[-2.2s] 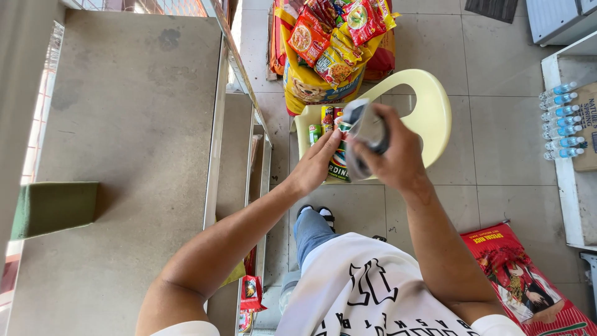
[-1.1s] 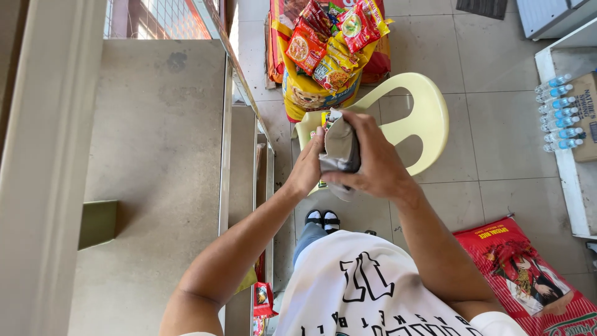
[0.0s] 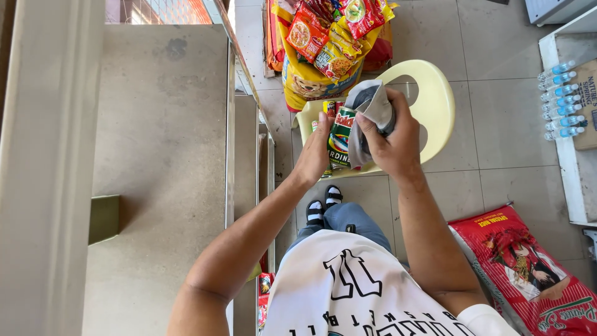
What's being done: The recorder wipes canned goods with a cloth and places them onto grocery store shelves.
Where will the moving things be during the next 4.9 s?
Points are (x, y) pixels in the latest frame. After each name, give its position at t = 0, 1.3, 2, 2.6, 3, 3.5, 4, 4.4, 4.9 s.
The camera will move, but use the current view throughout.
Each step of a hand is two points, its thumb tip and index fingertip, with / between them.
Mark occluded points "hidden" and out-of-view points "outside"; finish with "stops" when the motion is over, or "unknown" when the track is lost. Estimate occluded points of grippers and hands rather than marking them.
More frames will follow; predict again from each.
green sardine can: (342, 137) (349, 139) (349, 141) (348, 141) (342, 136) (347, 137) (352, 138) (360, 126) (363, 137)
grey and white cloth: (370, 118) (380, 121) (373, 130) (374, 128) (359, 134) (371, 125) (376, 121) (380, 124) (386, 123)
left hand: (321, 117)/(339, 119) (333, 113)/(350, 119) (338, 114)/(348, 117) (334, 115)/(350, 119) (333, 113)/(346, 116) (347, 116)/(353, 124) (351, 120)/(359, 122) (359, 148)/(351, 109) (354, 160)/(356, 107)
right hand: (351, 124)/(372, 94) (360, 125)/(379, 102) (348, 147)/(375, 99) (346, 149)/(376, 98) (339, 148)/(367, 96) (355, 153)/(383, 89) (362, 124)/(385, 96) (364, 138)/(386, 89) (368, 130)/(383, 105)

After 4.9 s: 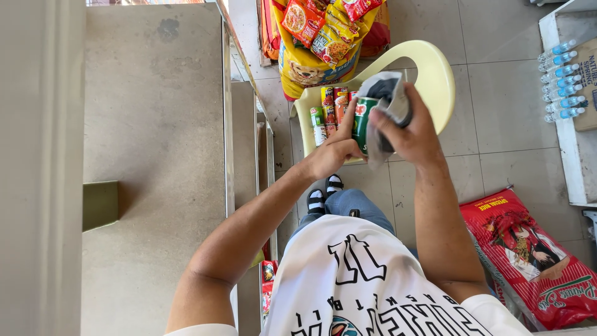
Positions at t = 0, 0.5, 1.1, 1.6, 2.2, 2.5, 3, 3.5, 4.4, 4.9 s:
green sardine can: (364, 125) (365, 132) (363, 126) (369, 129) (371, 126) (373, 132) (372, 124) (367, 125) (354, 133) hidden
grey and white cloth: (388, 110) (389, 108) (381, 114) (395, 107) (396, 105) (406, 102) (393, 107) (397, 102) (380, 103) (364, 111)
left hand: (355, 150)/(356, 94) (358, 156)/(362, 102) (360, 154)/(362, 94) (369, 160)/(369, 95) (373, 159)/(370, 99) (380, 170)/(372, 102) (377, 158)/(371, 91) (377, 163)/(369, 88) (360, 155)/(364, 89) (358, 154)/(364, 111)
right hand: (369, 118)/(384, 91) (372, 117)/(388, 91) (363, 125)/(381, 98) (376, 117)/(393, 95) (370, 119)/(393, 93) (395, 99)/(403, 97) (364, 124)/(396, 86) (378, 110)/(400, 83) (365, 113)/(382, 77) (348, 126)/(377, 78)

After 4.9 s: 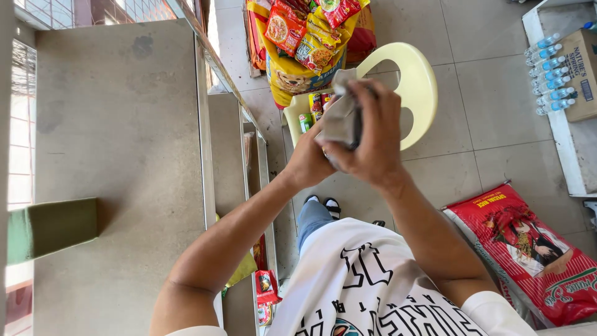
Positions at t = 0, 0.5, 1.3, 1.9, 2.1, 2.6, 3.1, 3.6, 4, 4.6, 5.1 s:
green sardine can: hidden hidden (331, 146) (332, 133) (346, 133) (347, 130) (344, 127) (334, 127) (327, 130) (328, 138) (331, 133)
grey and white cloth: (342, 117) (340, 120) (342, 116) (353, 118) (376, 106) (379, 113) (374, 108) (354, 123) (346, 130) (356, 124) (349, 129)
left hand: (343, 158)/(344, 116) (344, 164)/(338, 105) (350, 162)/(339, 96) (345, 160)/(339, 93) (347, 164)/(347, 106) (340, 158)/(346, 99) (343, 142)/(341, 103) (332, 121)/(336, 112) (324, 110)/(334, 109) (324, 115)/(334, 107) (331, 123)/(336, 107)
right hand: (329, 132)/(351, 84) (325, 139)/(343, 91) (343, 122)/(343, 86) (332, 132)/(355, 85) (358, 116)/(371, 91) (352, 132)/(372, 98) (350, 135)/(368, 90) (332, 158)/(357, 91) (328, 163)/(355, 95) (332, 153)/(358, 95) (328, 161)/(361, 91)

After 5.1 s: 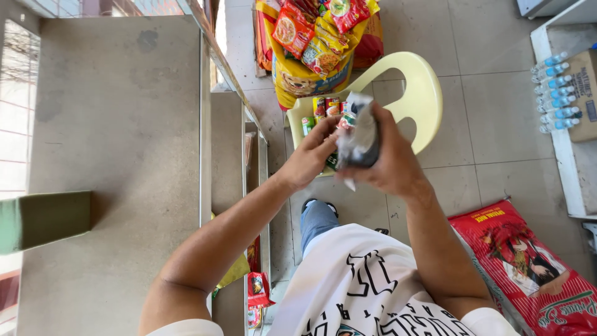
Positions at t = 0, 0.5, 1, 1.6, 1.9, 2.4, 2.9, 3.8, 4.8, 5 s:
green sardine can: (340, 138) (335, 133) (339, 136) (345, 140) (343, 142) (340, 145) (343, 138) (330, 151) (327, 141) (329, 141)
grey and white cloth: (358, 136) (382, 117) (348, 131) (389, 102) (348, 133) (368, 117) (387, 105) (355, 140) stops
left hand: (341, 129)/(346, 114) (320, 110)/(331, 111) (327, 115)/(338, 112) (346, 124)/(347, 117) (319, 105)/(339, 111) (324, 114)/(327, 111) (335, 114)/(343, 112) (342, 114)/(344, 107) (327, 108)/(341, 109) (333, 112)/(346, 112)
right hand: (335, 166)/(373, 99) (386, 128)/(388, 89) (326, 174)/(360, 91) (375, 105)/(401, 78) (339, 169)/(365, 94) (342, 140)/(368, 96) (381, 107)/(385, 94) (333, 168)/(354, 109) (332, 161)/(357, 104) (330, 166)/(354, 106)

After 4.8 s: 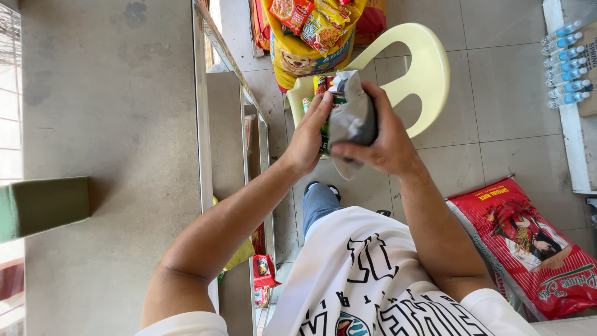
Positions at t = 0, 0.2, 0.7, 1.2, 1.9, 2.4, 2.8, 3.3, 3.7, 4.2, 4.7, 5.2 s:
green sardine can: (326, 128) (329, 128) (341, 127) (331, 122) (341, 127) (335, 128) (331, 124) (340, 126) (336, 129) (337, 125) (339, 122) (324, 115)
grey and white cloth: (352, 120) (352, 123) (383, 91) (349, 121) (393, 90) (359, 113) (350, 124) (384, 93) (360, 103) (348, 121) (379, 102) (341, 119)
left hand: (326, 93)/(341, 94) (332, 96)/(346, 96) (333, 95)/(345, 96) (325, 92)/(334, 89) (334, 96)/(349, 102) (325, 89)/(341, 89) (325, 89)/(341, 85) (326, 94)/(346, 100) (320, 93)/(339, 97) (336, 88)/(340, 88) (329, 93)/(348, 107) (310, 79)/(341, 94)
right hand: (332, 149)/(358, 87) (331, 155)/(355, 90) (369, 104)/(377, 80) (326, 162)/(355, 86) (393, 88)/(397, 71) (339, 152)/(358, 85) (331, 169)/(354, 85) (387, 101)/(387, 69) (336, 130)/(358, 79) (335, 160)/(354, 87) (382, 109)/(384, 82) (323, 160)/(343, 82)

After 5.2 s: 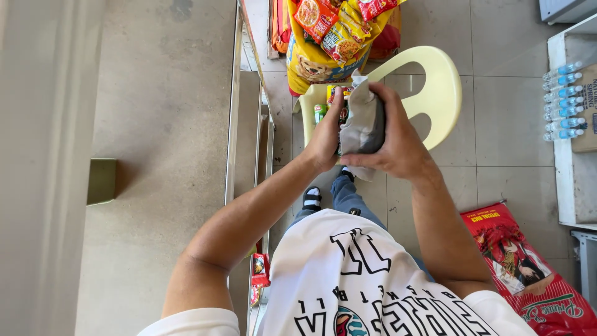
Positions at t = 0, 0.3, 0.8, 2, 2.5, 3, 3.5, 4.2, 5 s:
green sardine can: (342, 117) (347, 118) (354, 120) (370, 125) (349, 123) (353, 129) (367, 133) (350, 131) (361, 126)
grey and white cloth: (361, 122) (357, 119) (402, 93) (414, 94) (371, 122) (379, 116) (418, 91) (373, 126) (401, 112)
left hand: (336, 80)/(361, 98) (337, 82)/(362, 100) (341, 82)/(364, 103) (366, 92)/(373, 91) (333, 78)/(359, 102) (344, 83)/(362, 105) (357, 97)/(373, 107) (340, 84)/(362, 108) (348, 91)/(359, 100)
right hand: (338, 161)/(368, 86) (338, 153)/(360, 85) (398, 112)/(406, 79) (421, 84)/(420, 77) (351, 154)/(386, 80) (350, 148)/(379, 90) (435, 76)/(424, 80) (350, 156)/(376, 93) (422, 86)/(403, 87)

